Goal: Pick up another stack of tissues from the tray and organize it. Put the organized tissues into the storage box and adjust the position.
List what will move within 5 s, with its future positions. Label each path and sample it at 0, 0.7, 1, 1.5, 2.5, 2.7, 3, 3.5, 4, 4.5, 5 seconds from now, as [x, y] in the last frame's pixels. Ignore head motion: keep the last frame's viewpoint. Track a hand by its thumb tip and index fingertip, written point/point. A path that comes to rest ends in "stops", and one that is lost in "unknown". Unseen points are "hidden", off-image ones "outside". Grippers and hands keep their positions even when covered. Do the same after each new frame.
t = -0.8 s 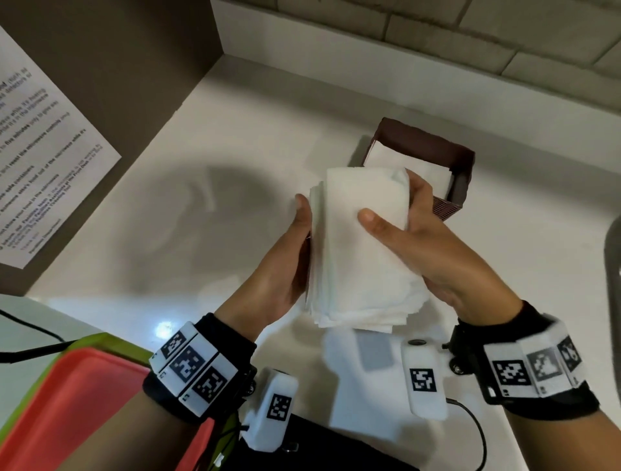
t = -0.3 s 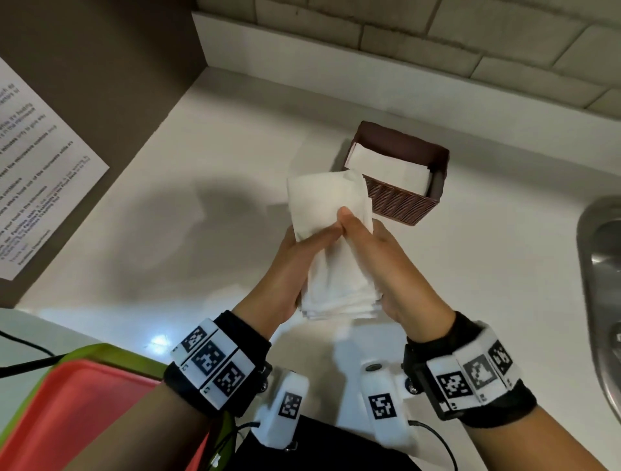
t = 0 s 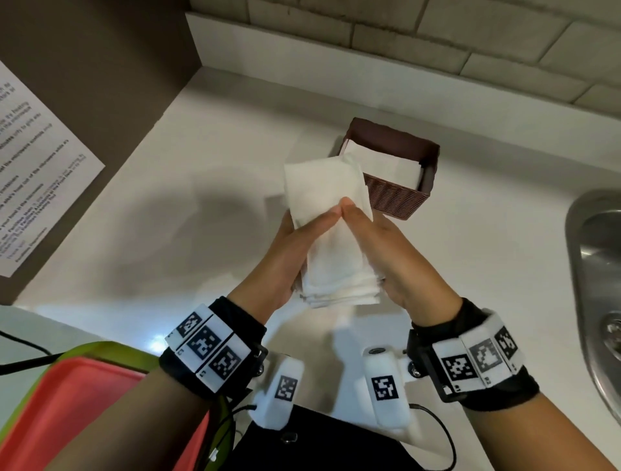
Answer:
stack of white tissues: [332, 231] [340, 243] [338, 239] [345, 235] [325, 245] [335, 237] [334, 247] [315, 228] [307, 195] [353, 229] [392, 176]
left hand: [338, 210]/[327, 198] [359, 284]/[319, 217] [344, 236]/[327, 216] [345, 235]/[323, 206] [329, 210]/[327, 214] [348, 249]/[326, 214] [347, 282]/[321, 234] [324, 220]/[319, 216] [312, 189]/[295, 192] [326, 187]/[310, 185] [342, 132]/[346, 127]
right hand: [340, 195]/[333, 208] [333, 277]/[354, 226] [330, 248]/[348, 213] [343, 253]/[354, 211] [327, 267]/[318, 239] [328, 282]/[341, 220] [323, 282]/[334, 239] [336, 253]/[324, 238] [335, 207]/[329, 191] [379, 204]/[384, 188] [433, 151]/[438, 163]

